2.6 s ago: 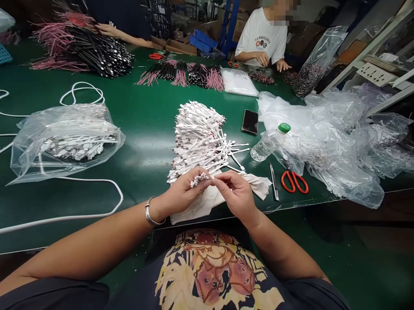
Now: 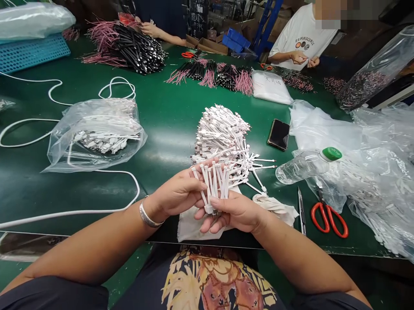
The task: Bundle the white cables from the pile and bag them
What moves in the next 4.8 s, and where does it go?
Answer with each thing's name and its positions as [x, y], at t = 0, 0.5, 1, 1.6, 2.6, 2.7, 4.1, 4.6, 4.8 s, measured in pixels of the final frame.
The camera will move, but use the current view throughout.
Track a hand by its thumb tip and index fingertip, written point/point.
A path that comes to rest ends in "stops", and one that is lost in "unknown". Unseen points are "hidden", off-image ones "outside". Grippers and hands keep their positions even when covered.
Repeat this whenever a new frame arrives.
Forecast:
bundle of short white cables: [213, 187] [212, 186] [210, 180] [213, 179] [212, 184] [212, 186] [200, 182] stops
left hand: [209, 188]/[219, 160] [209, 185]/[217, 159] [207, 174]/[211, 157] [213, 176]/[214, 160] [213, 173]/[218, 166] [215, 175]/[220, 166] [204, 169]/[209, 162] stops
right hand: [210, 201]/[197, 206] [210, 198]/[199, 203] [211, 186]/[202, 187] [208, 198]/[202, 188] [208, 202]/[201, 197] [208, 204]/[200, 200] [215, 192]/[218, 191] [218, 188]/[220, 194] [218, 189]/[221, 195]

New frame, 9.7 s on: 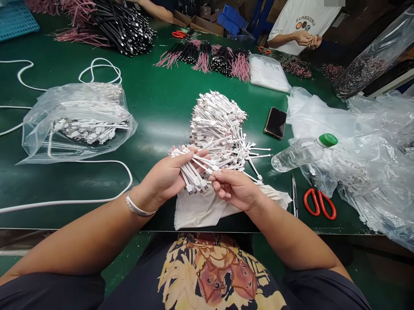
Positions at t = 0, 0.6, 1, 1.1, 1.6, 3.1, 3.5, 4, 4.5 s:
left hand: [195, 154]/[203, 152] [196, 158]/[200, 154] [198, 159]/[202, 155] [198, 159]/[202, 156] [200, 162]/[204, 158] [193, 150]/[194, 144] [194, 150]/[197, 146] [194, 152]/[202, 144] [196, 153]/[203, 144]
right hand: [214, 173]/[211, 180] [210, 175]/[210, 164] [209, 173]/[206, 170] [208, 173]/[206, 170] [208, 170]/[210, 175] [205, 188]/[203, 191] [212, 176]/[210, 186] [217, 166]/[211, 174] [205, 183]/[202, 184]

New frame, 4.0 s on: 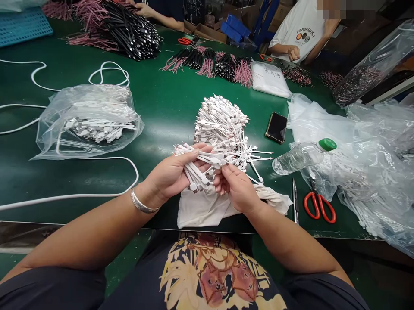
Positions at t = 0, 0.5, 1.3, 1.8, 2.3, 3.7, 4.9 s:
right hand: [221, 166]/[215, 174] [210, 183]/[207, 184] [218, 170]/[215, 182] [208, 185]/[208, 188] [212, 178]/[210, 187] [207, 186]/[206, 194] [202, 194]/[205, 198]

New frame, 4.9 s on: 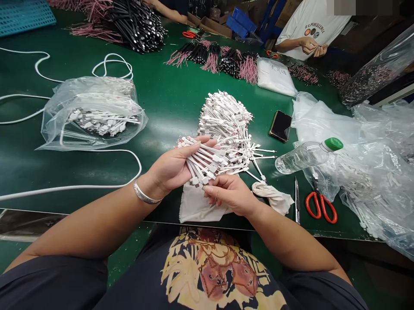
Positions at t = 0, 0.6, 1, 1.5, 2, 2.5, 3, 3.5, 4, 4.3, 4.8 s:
bundle of short white cables: [202, 160] [201, 161] [201, 161] [202, 161] [204, 162] [204, 165] [204, 169] [207, 169] [224, 223] [222, 225] [219, 222]
left hand: [202, 145]/[211, 137] [202, 145]/[210, 137] [201, 145]/[210, 137] [203, 147]/[211, 138] [205, 148]/[213, 141] [205, 150]/[214, 144] [205, 153]/[212, 149] [210, 155]/[219, 150] [226, 250]/[242, 243] [225, 264]/[249, 243] [222, 284]/[248, 248]
right hand: [205, 189]/[207, 194] [211, 182]/[208, 191] [207, 185]/[209, 188] [203, 188]/[209, 194] [200, 190]/[201, 195] [199, 193]/[203, 200] [201, 197]/[203, 204] [216, 239]/[216, 235] [234, 253]/[211, 243] [216, 254]/[206, 238] [214, 240]/[205, 229]

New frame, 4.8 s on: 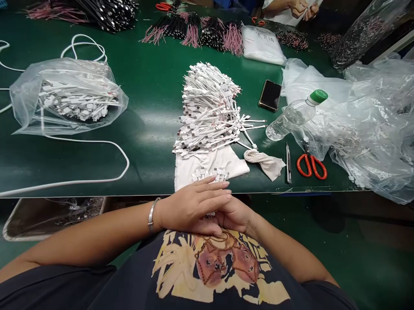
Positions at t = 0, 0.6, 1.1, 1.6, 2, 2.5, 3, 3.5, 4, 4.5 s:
left hand: [216, 235]/[237, 202] [198, 203]/[198, 215] [212, 197]/[200, 222] [207, 208]/[203, 221] [205, 203]/[209, 188] [206, 201]/[205, 194] [206, 200]/[208, 190] [206, 199]/[208, 189] [205, 199]/[207, 191] [203, 193]/[206, 183]
right hand: [207, 202]/[199, 195] [205, 207]/[195, 208] [208, 212]/[198, 211] [209, 211]/[200, 210] stops

